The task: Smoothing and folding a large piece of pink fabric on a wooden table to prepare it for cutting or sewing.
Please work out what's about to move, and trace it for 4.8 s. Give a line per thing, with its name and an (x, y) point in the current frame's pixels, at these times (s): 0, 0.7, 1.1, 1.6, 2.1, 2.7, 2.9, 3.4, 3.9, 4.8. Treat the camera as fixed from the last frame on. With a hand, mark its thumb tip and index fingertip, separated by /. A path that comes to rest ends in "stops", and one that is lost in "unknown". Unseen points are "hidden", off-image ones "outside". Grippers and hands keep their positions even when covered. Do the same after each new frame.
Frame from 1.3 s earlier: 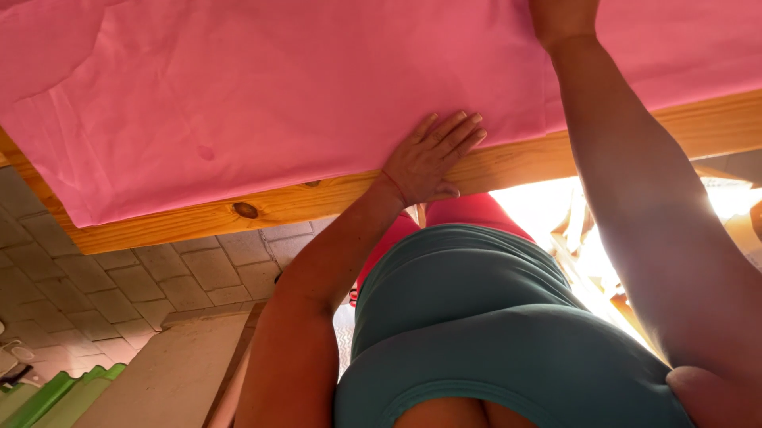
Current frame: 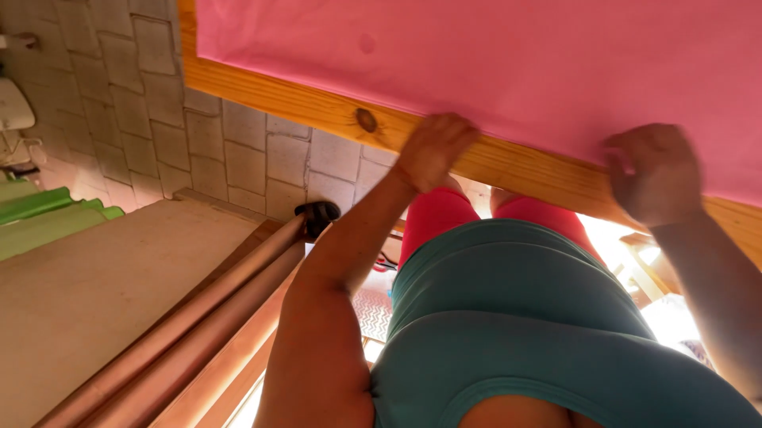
large pink fabric: (512, 65) (401, 30) (377, 12) outside (399, 3) outside outside outside outside outside
left hand: (465, 149)/(481, 133) (258, 75)/(265, 67) (230, 58)/(234, 58) (254, 59)/(245, 73) (254, 63)/(254, 69) (422, 89)/(421, 9) (326, 23)/outside (407, 35)/outside (399, 13)/outside (400, 6)/outside
right hand: (621, 150)/(607, 140) (497, 135)/(496, 128) (508, 127)/(499, 121) (503, 129)/(492, 125) (483, 138)/(490, 130) (441, 46)/outside (443, 49)/(467, 2) (460, 50)/outside (621, 69)/outside (680, 163)/(703, 179)

